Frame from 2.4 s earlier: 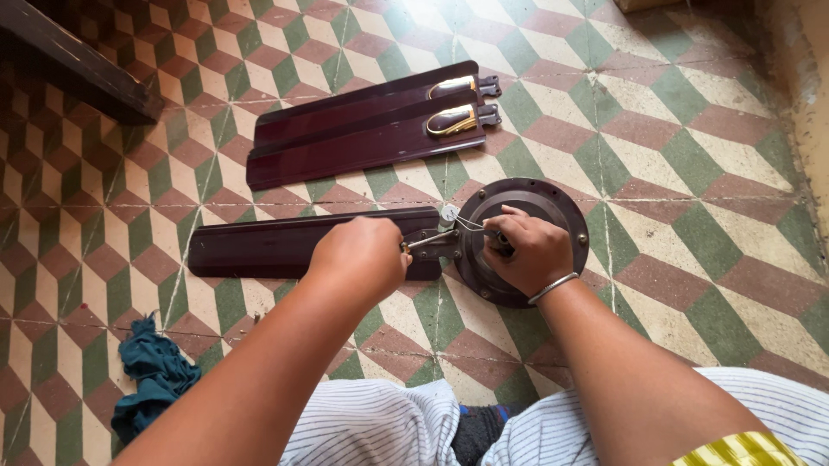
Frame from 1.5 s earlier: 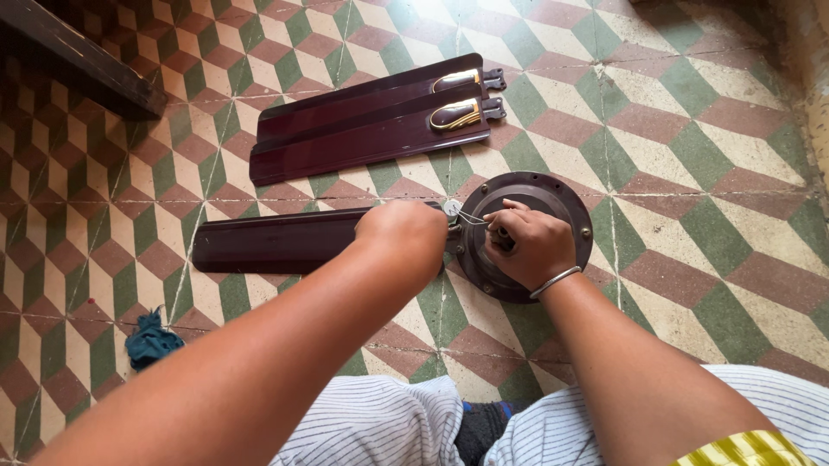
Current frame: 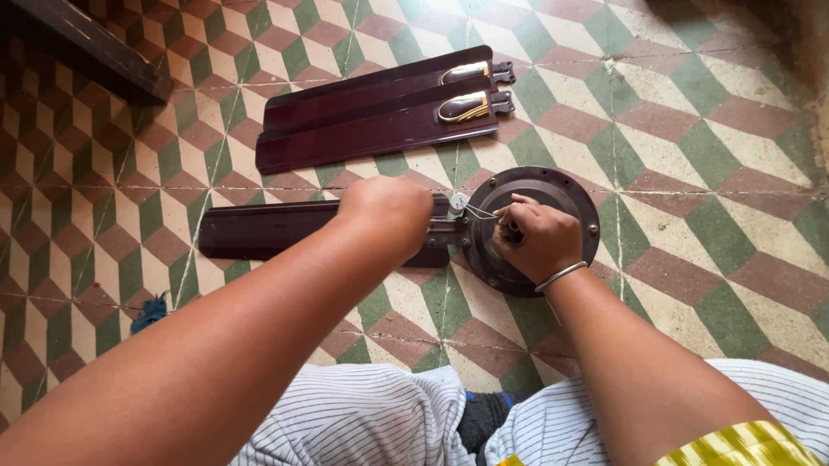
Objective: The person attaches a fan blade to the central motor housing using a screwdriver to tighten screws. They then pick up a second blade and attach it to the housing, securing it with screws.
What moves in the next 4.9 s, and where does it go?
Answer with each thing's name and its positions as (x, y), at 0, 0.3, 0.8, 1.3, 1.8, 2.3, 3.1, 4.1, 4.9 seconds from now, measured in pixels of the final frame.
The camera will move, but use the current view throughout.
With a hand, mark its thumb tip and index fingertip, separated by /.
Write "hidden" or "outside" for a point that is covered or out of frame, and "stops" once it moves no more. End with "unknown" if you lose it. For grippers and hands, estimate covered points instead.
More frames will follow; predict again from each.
green-handled screwdriver: (434, 220) (439, 223) (446, 220) (456, 221) (449, 221) (420, 236) (329, 259) (417, 261) (439, 250)
left hand: (409, 234)/(402, 230) (419, 237)/(408, 234) (408, 233)/(414, 228) (416, 225)/(418, 226) (402, 249)/(404, 251) (407, 253)/(397, 250) (348, 261)/(336, 263) (411, 274)/(404, 268) (426, 247)/(429, 247)

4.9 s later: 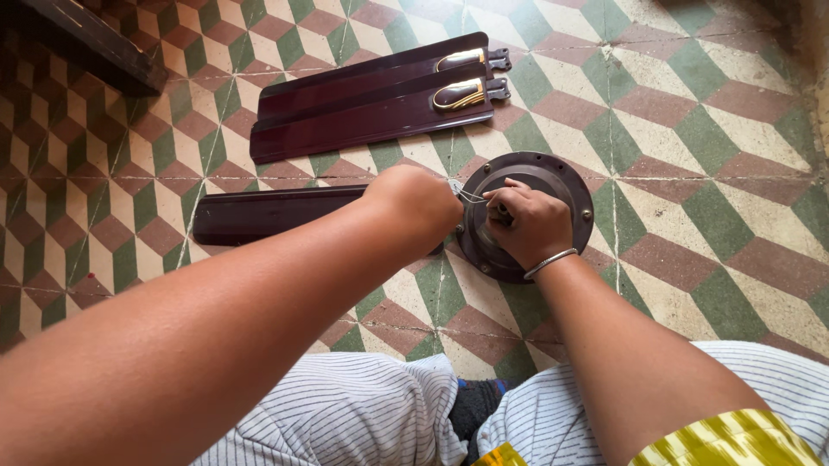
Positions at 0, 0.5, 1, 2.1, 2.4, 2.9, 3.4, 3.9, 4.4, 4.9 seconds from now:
green-handled screwdriver: (435, 231) (446, 226) (413, 241) (395, 278) (404, 254) (412, 245) (420, 242) (433, 239) (435, 237) (433, 230)
left hand: (419, 228)/(422, 229) (430, 237)/(415, 246) (419, 239)/(409, 255) (395, 280)/(395, 284) (411, 253)/(400, 260) (417, 243)/(401, 260) (423, 246)/(402, 260) (411, 265)/(411, 268) (405, 272)/(408, 264) (412, 257)/(403, 259)

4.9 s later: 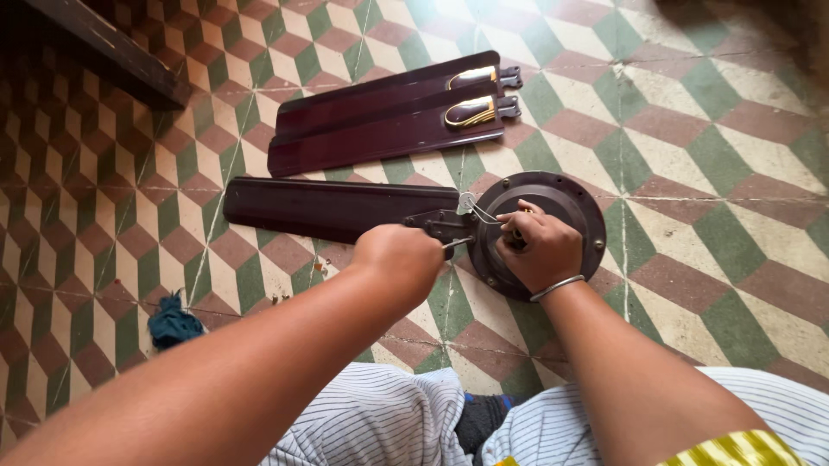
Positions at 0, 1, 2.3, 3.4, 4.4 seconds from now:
green-handled screwdriver: (446, 246) (445, 254) (405, 309) (414, 312) (414, 312)
maroon fan blade: (342, 211) (342, 211) (342, 211) (360, 211) (334, 211)
left hand: (423, 274)/(414, 277) (418, 284)/(421, 276) (384, 321)/(392, 312) (380, 222)/(393, 240) (372, 231)/(367, 235)
right hand: (501, 233)/(506, 225) (506, 234)/(506, 225) (502, 234)/(513, 228) (522, 229)/(529, 221) (537, 214)/(538, 210)

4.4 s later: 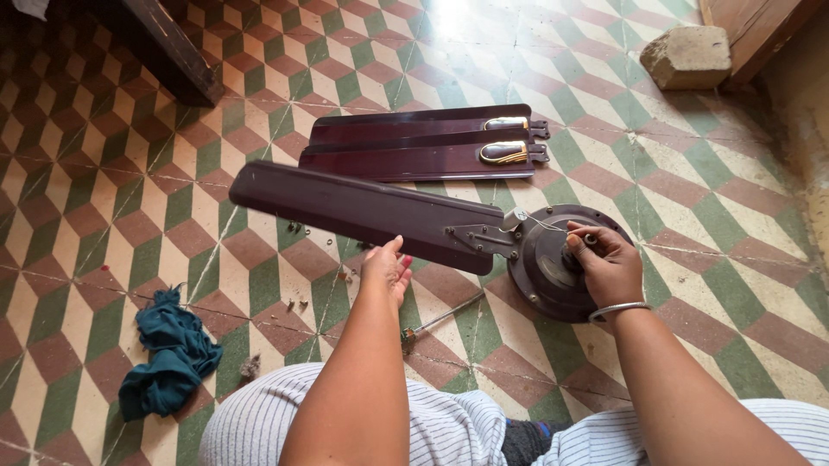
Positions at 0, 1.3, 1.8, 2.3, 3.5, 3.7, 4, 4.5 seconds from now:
round fan motor housing: (570, 263) (579, 256) (573, 255) (562, 260) (559, 246) (559, 247) (567, 257) (560, 262)
maroon fan blade: (369, 214) (574, 92) (605, 121) (592, 120) (586, 116) stops
maroon fan blade: (414, 160) (414, 160) (414, 160) (414, 160) (412, 146) (403, 137) (373, 120) (372, 153)
left hand: (399, 239)/(387, 244) (536, 276)/(513, 257) (547, 263)/(529, 258) (530, 272)/(527, 271) (429, 160)/(433, 143) (423, 138)/(420, 138) (396, 104)/(399, 110) (380, 118)/(400, 123)
right hand: (570, 237)/(569, 234) (605, 225)/(611, 224) (597, 217)/(606, 215) (577, 223)/(584, 220) (576, 222)/(597, 214) (579, 222)/(600, 214) (581, 222)/(616, 214) (575, 195)/(572, 203)

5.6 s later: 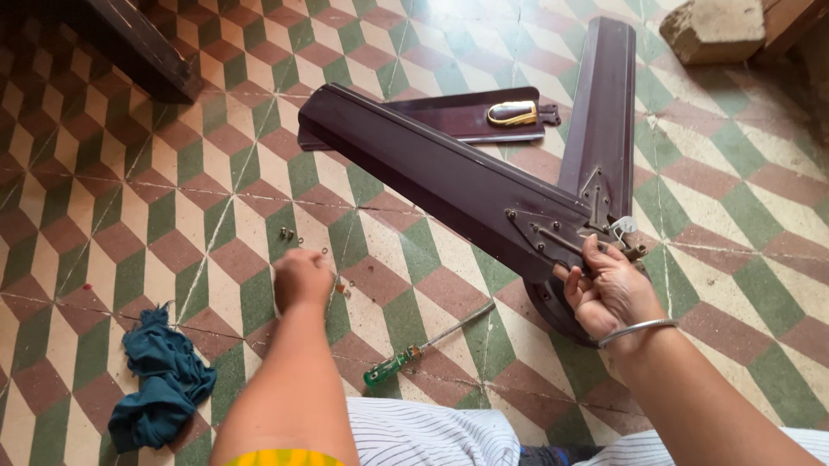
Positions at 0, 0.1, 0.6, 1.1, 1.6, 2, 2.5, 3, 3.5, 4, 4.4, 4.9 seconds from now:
round fan motor housing: (576, 295) (576, 295) (576, 295) (576, 295) (576, 295) (586, 286) (565, 281) (561, 281) (522, 274) (482, 266) (474, 263) (489, 259)
maroon fan blade: (602, 114) (602, 114) (602, 114) (602, 114) (602, 114) (602, 114) (591, 116) (589, 112) (574, 117) (581, 120) (562, 119) (565, 127)
maroon fan blade: (440, 175) (437, 177) (436, 196) (428, 213) (407, 221) (347, 242) (325, 246) (317, 253) (274, 243) (220, 209) (198, 240) (148, 247)
small metal screws: (319, 256) (317, 259) (311, 270) (304, 284) (304, 284) (304, 284) (304, 284) (304, 284) (304, 284) hidden hidden hidden
small metal screws: (286, 234) (283, 239) (286, 260) (289, 282) stops
left hand: (318, 262)/(320, 262) (295, 249)/(287, 241) (344, 264)/(319, 254) (415, 236)/(403, 243) (430, 238)/(416, 236) (408, 245)/(384, 244) (405, 256)/(377, 261) (398, 263)/(375, 269) (359, 258)/(322, 271) (322, 239)/(285, 248) (323, 240)/(297, 256) (324, 239)/(298, 253)
right hand: (594, 240)/(585, 240) (586, 240)/(579, 242) (574, 237)/(566, 243) (563, 242)/(555, 249) (569, 256)/(558, 259) (600, 269)/(623, 236) (559, 263)/(589, 223) (548, 259)/(553, 239) (514, 247)/(526, 236) (472, 233)/(503, 216) (454, 245)/(507, 220) (479, 252)/(532, 222)

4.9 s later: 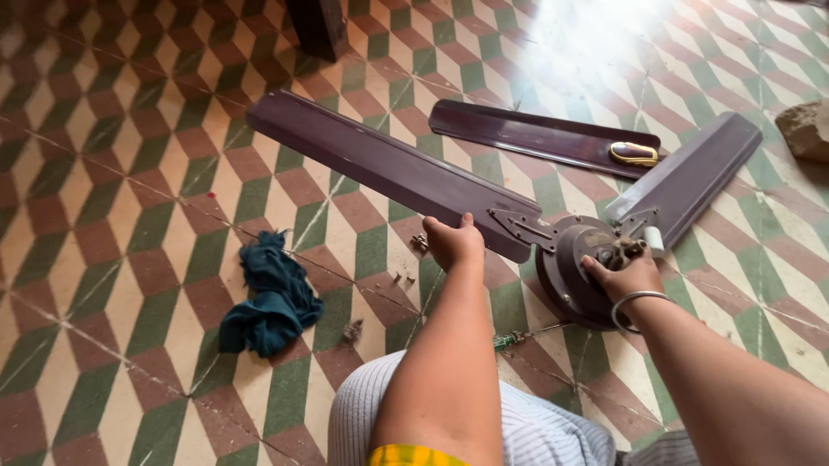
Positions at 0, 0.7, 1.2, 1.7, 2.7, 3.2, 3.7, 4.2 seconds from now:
maroon fan blade: (686, 179) (723, 188) (706, 164) (713, 163) stops
maroon fan blade: (392, 172) (376, 143) (389, 171) (392, 192) (411, 209) (428, 200) stops
left hand: (466, 214)/(438, 220) (459, 207)/(425, 206) (456, 219)/(424, 223) (448, 228)/(417, 228) (447, 235)/(429, 238) (412, 271)/(398, 268) (430, 261)/(429, 264) (462, 260)/(454, 261)
right hand: (586, 262)/(636, 251) (568, 275)/(627, 238) (557, 271)/(574, 232) (549, 263)/(560, 240) (550, 303)/(542, 244) (547, 295)/(543, 243) stops

